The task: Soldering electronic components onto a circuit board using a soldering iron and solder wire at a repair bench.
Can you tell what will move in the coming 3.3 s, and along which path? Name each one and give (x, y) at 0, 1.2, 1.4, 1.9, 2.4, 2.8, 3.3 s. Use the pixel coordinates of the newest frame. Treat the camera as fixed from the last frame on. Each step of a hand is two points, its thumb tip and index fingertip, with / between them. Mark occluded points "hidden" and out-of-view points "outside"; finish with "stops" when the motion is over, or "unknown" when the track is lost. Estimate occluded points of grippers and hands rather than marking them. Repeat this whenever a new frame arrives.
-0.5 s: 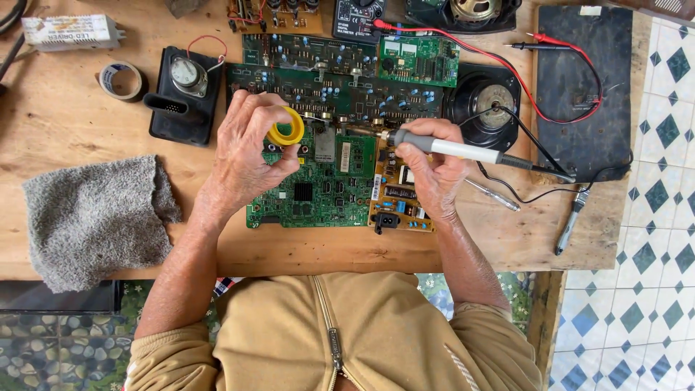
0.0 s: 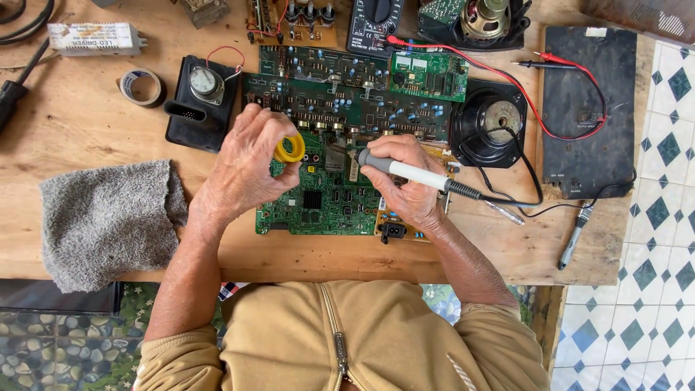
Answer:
white and grey soldering iron: (400, 169) (362, 213) stops
yellow solder wire spool: (288, 146) (304, 155) (303, 154) (303, 151) (302, 150) (302, 151) (302, 155)
left hand: (292, 159)/(295, 136) (311, 164)/(303, 146) (311, 163)/(303, 145) (307, 162)/(301, 140) (306, 158)/(301, 138) (305, 159)/(302, 140) (292, 165)/(300, 147)
right hand: (364, 162)/(377, 151) (348, 196)/(336, 186) (348, 197)/(335, 184) (344, 199)/(333, 186) (339, 197)/(333, 185) (339, 195)/(334, 183) (336, 193)/(342, 183)

